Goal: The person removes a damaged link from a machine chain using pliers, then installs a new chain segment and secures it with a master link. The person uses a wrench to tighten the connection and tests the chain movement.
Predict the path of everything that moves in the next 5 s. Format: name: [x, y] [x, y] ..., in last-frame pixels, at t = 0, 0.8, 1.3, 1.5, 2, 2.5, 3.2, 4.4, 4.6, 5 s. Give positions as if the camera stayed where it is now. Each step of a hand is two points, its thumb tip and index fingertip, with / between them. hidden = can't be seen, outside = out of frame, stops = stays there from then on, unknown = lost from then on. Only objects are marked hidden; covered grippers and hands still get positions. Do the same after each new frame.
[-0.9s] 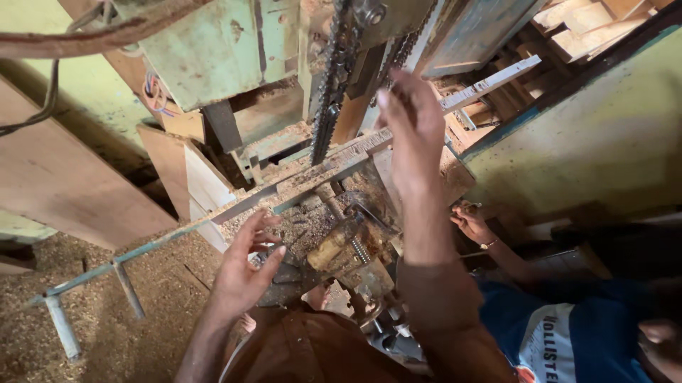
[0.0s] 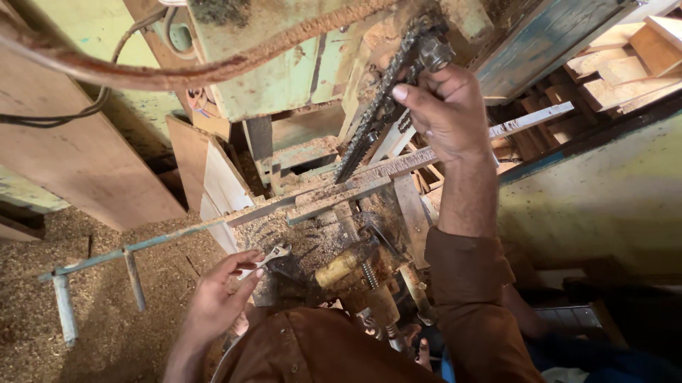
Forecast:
small adjustable wrench: [262, 261] [265, 257] [266, 258] [266, 258] [267, 256] [272, 252] [273, 258] [301, 248] stops
long steel ring spanner: hidden hidden hidden hidden hidden hidden [508, 297] [435, 294] [401, 289] [428, 202]
left hand: [259, 278]/[258, 257] [265, 277]/[264, 257] [273, 276]/[272, 256] [276, 273]/[276, 254] [270, 277]/[268, 256] [259, 271]/[260, 253] [262, 277]/[256, 269] [390, 120]/[356, 93] [396, 109]/[362, 80] [379, 113]/[346, 71]
right hand: [401, 90]/[414, 89] [397, 89]/[412, 91] [403, 94]/[411, 87] [399, 91]/[413, 90] [394, 89]/[410, 96] [461, 143]/[463, 132] [300, 295]/[304, 287] [411, 293]/[395, 298] [388, 287]/[376, 287] [440, 223]/[439, 205]

